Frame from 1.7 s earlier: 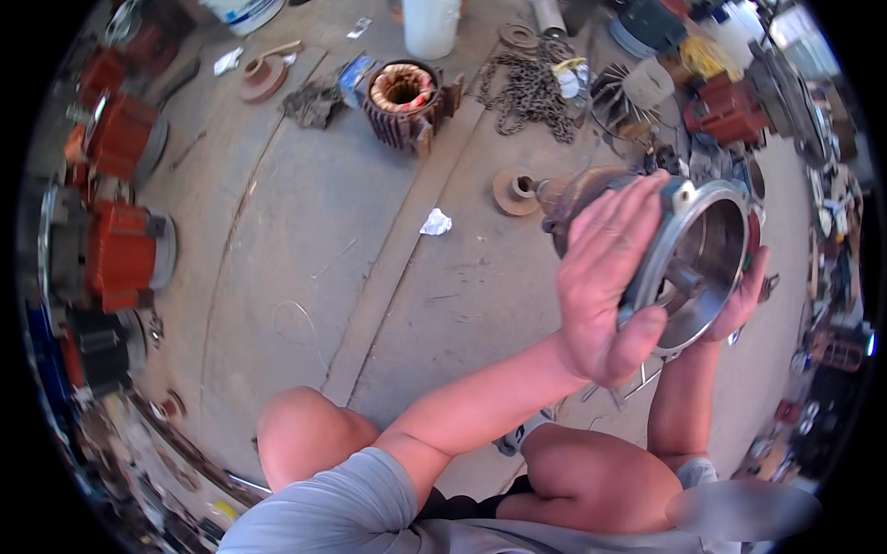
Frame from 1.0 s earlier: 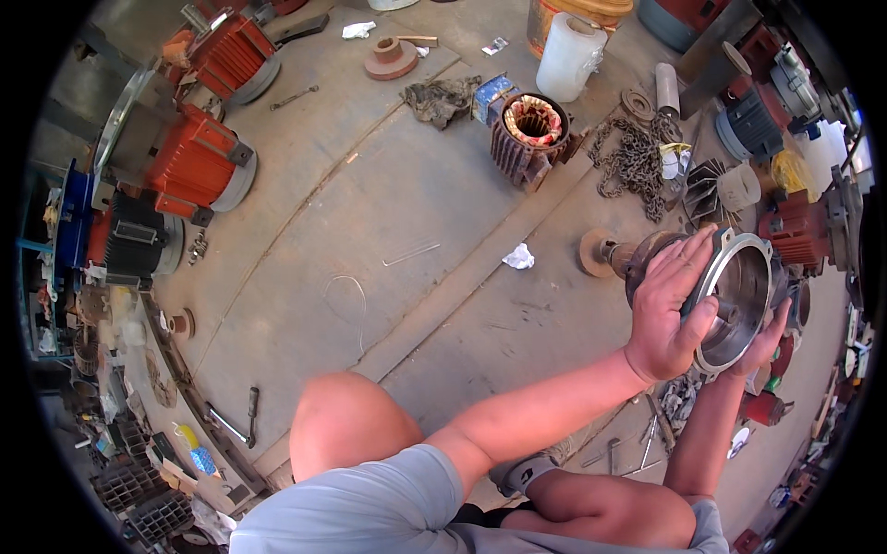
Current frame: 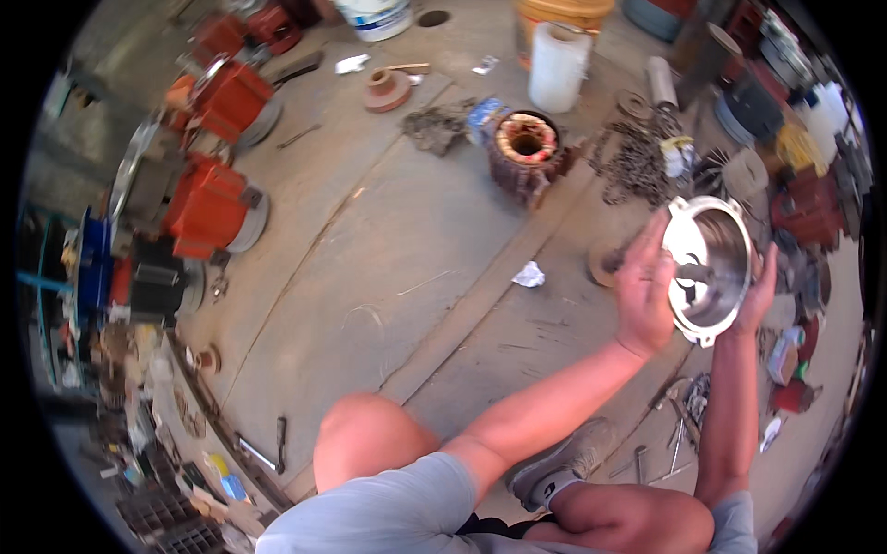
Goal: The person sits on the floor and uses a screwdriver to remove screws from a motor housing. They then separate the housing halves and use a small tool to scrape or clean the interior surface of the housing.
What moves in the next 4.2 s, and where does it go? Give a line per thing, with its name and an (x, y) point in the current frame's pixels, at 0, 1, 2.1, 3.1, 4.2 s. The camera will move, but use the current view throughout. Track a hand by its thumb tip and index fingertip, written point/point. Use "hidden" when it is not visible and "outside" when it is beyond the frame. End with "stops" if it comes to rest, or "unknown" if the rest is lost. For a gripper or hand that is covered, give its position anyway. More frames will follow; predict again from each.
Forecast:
silver motor end housing with shaft: (704, 271) (666, 219) (674, 224) (680, 223) (689, 221)
left hand: (666, 259)/(663, 216) (661, 189)/(663, 150) (677, 234)/(680, 210) (666, 233)/(677, 210) (680, 241)/(695, 219)
right hand: (772, 246)/(734, 224) (674, 145)/(653, 152) (698, 149)/(674, 167) (759, 366)/(757, 325) (750, 380)/(753, 336)

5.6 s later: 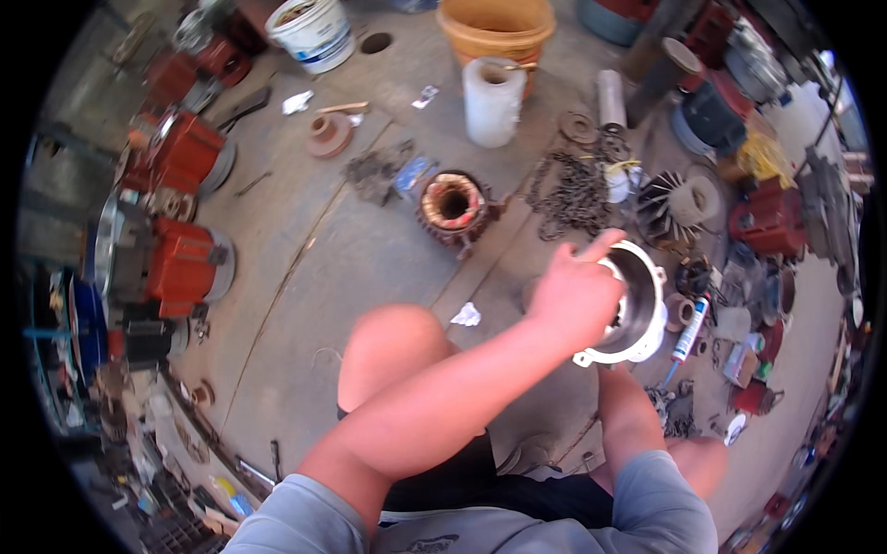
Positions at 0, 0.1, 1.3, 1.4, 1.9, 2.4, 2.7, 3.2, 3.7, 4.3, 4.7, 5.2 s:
silver motor end housing with shaft: (619, 302) (616, 300) (605, 299) (606, 301) (604, 302) (597, 298) (596, 297) (595, 296) (594, 296) (596, 296) (590, 297) (589, 293)
thin metal rod tool: hidden hidden hidden hidden (629, 334) (623, 337) (624, 336) (624, 334) (624, 332) (620, 330) (618, 293) (620, 312)
left hand: (587, 308)/(598, 305) (589, 308)/(597, 305) (593, 315)/(616, 281) (587, 313)/(613, 279) (581, 315)/(606, 291) (586, 313)/(600, 295) (588, 313)/(598, 295) (587, 312)/(596, 289) (589, 315)/(595, 294) (590, 315)/(596, 295) (584, 311)/(596, 289) (586, 310)/(592, 288)
right hand: (602, 307)/(602, 298) (608, 303)/(609, 294) (711, 298)/(715, 290) (695, 302)/(700, 290) (628, 364)/(637, 358) (614, 372)/(622, 370) (614, 369)/(622, 366) (614, 369)/(621, 368) (614, 369)/(621, 366) (613, 360)/(617, 357) (639, 281)/(644, 264) (635, 288)/(641, 278)

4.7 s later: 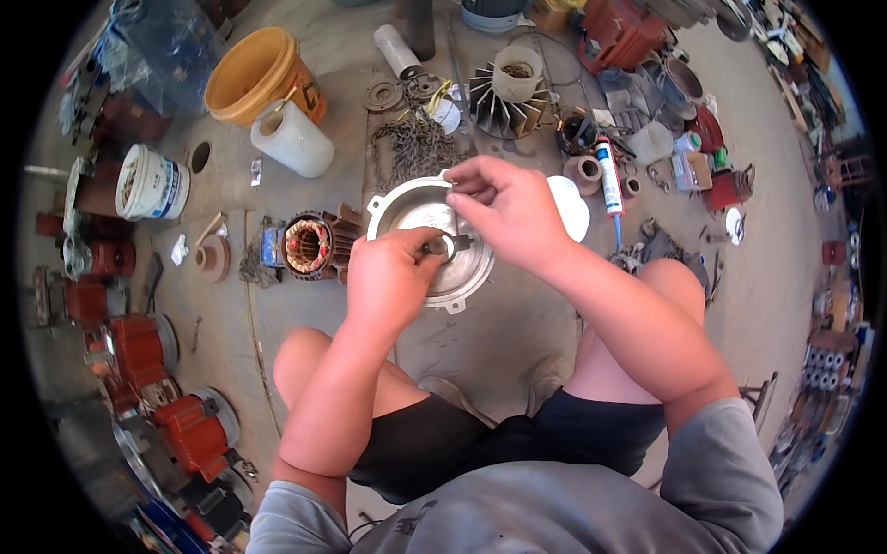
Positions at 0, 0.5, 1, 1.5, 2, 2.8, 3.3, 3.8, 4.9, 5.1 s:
thin metal rod tool: (456, 222) (462, 241) (469, 261) (464, 260) hidden hidden (471, 261) (466, 262) stops
right hand: (454, 202)/(452, 182) (451, 211)/(451, 199) (484, 305)/(485, 293) (475, 306)/(475, 298) (466, 232)/(466, 219) (439, 187)/(443, 178) (491, 307)/(494, 297) (486, 316)/(485, 304) (479, 309)/(477, 300) (474, 292)/(474, 283)

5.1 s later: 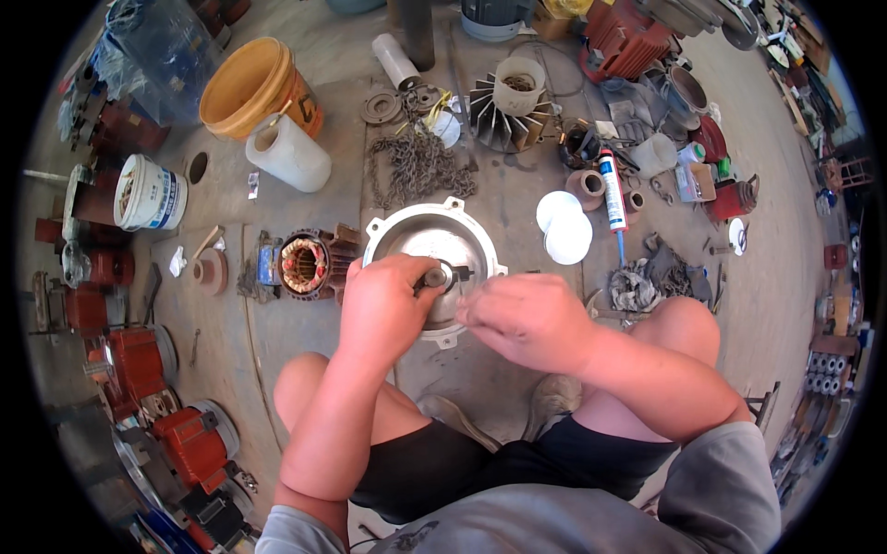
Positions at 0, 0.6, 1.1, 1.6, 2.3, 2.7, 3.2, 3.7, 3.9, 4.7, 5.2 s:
thin metal rod tool: (462, 288) (451, 250) (469, 292) (459, 292) hidden hidden (470, 290) (459, 295) stops
right hand: (471, 325)/(471, 317) (440, 212)/(442, 198) (480, 331)/(483, 324) (475, 347)/(472, 338) (460, 265)/(463, 252) (441, 214)/(448, 206) (479, 334)/(485, 324) (476, 343)/(477, 334) (470, 342)/(474, 335) (468, 340)/(467, 332) (465, 330)/(467, 324)

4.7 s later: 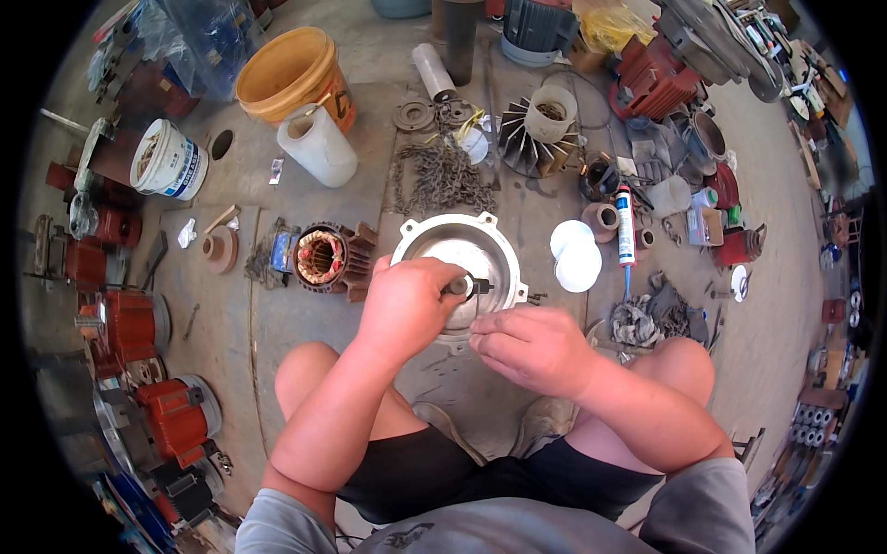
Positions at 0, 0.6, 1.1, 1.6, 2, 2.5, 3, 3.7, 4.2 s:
thin metal rod tool: (477, 305) (475, 304) (475, 301) (476, 278) (477, 262) (480, 269) (482, 284) (485, 305) (484, 306)
right hand: (483, 350)/(484, 342) (481, 340)/(485, 335) (485, 319)/(488, 314) (487, 295)/(492, 285) (476, 230)/(482, 217) (479, 239)/(485, 231) (477, 229)/(485, 221) (496, 351)/(506, 344) (490, 346)/(506, 343)

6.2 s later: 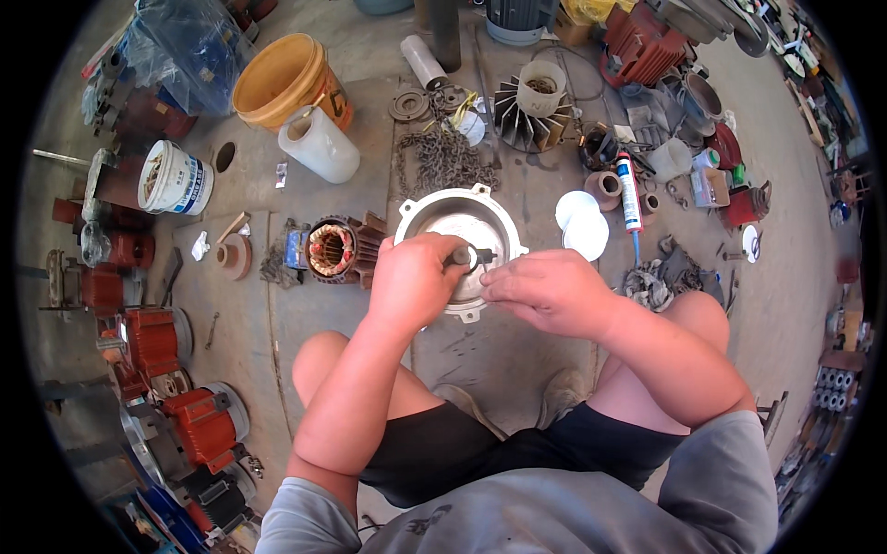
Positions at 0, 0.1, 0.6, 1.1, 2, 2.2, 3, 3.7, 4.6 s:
right hand: (501, 306)/(492, 295) (503, 307)/(492, 297) (507, 298)/(499, 284) (518, 315)/(508, 305) (496, 319)/(487, 308) (495, 303)/(484, 292) (495, 277)/(486, 265) (473, 207)/(479, 197) (499, 318)/(495, 309)

